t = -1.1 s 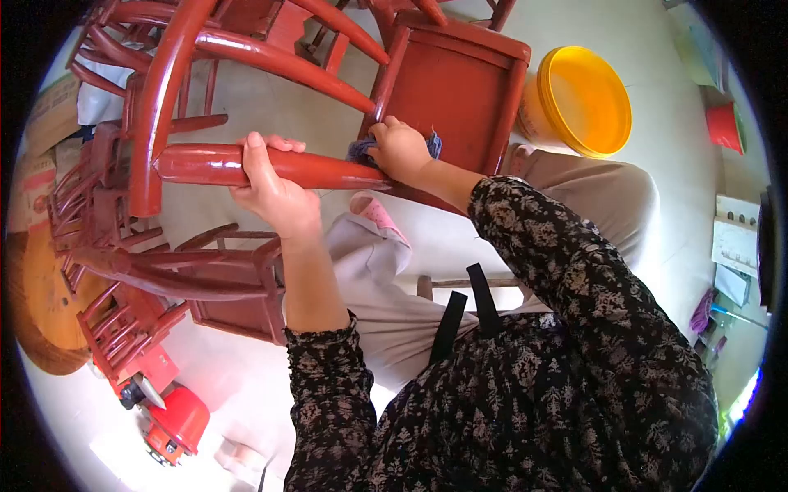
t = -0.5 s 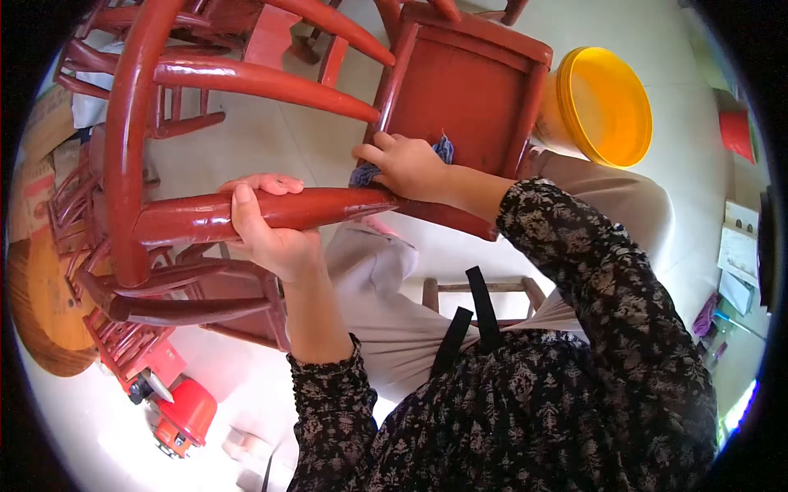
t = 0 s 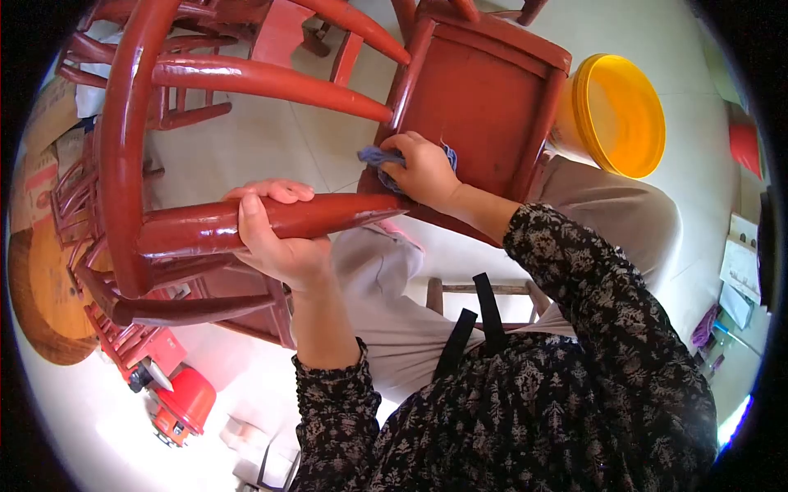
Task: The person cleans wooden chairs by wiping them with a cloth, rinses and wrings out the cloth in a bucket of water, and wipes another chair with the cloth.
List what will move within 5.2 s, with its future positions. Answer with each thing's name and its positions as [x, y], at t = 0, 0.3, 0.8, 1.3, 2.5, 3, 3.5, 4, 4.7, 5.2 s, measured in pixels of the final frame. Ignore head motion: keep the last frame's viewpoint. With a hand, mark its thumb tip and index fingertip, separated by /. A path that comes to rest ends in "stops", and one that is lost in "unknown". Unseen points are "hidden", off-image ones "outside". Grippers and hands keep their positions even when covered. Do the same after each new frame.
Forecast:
red wooden chair: [400, 125] [398, 134] [385, 136] [388, 141] [395, 124] [399, 139] [396, 108] [418, 134] [374, 154] [335, 226]
blue cloth: [394, 165] [398, 175] [411, 166] [480, 195] [485, 215] [543, 178] [573, 108] [506, 70] [428, 183] [471, 179]
left hand: [240, 200]/[264, 190] [243, 203]/[269, 195] [249, 190]/[258, 187] [248, 189]/[269, 189] [400, 168]/[393, 177] [399, 134]/[399, 153] [359, 77]/[347, 86] [349, 83]/[376, 102] [300, 96]/[297, 111] [303, 109]/[290, 120]
right hand: [386, 168]/[384, 150] [397, 172]/[390, 154] [407, 176]/[396, 156] [485, 209]/[477, 193] [491, 252]/[485, 220] [548, 212]/[539, 186] [514, 152]/[533, 92] [490, 103]/[508, 59] [410, 238]/[408, 218] [460, 188]/[477, 138]

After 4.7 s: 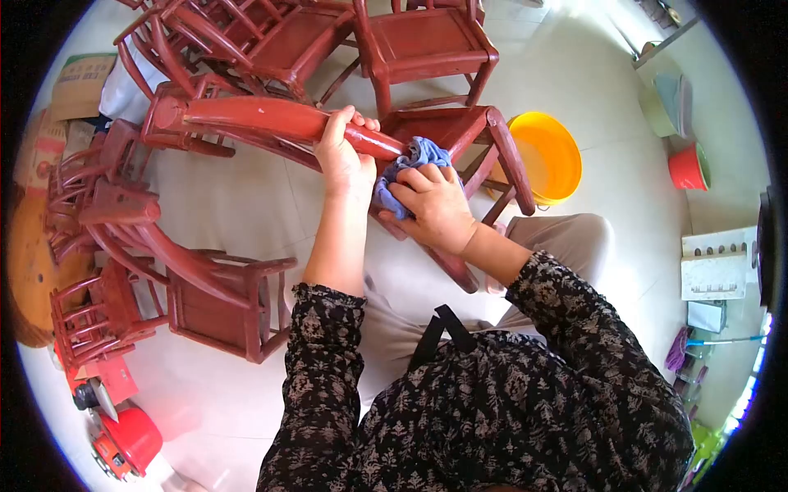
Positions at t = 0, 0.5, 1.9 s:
red wooden chair: [382, 148] [365, 160] [356, 139]
blue cloth: [410, 171] [435, 170] [451, 143]
left hand: [350, 107]/[345, 116] [371, 95]/[362, 100] [451, 124]/[412, 86]
right hand: [396, 211]/[396, 194] [429, 177]/[438, 146] [432, 149]/[440, 123]

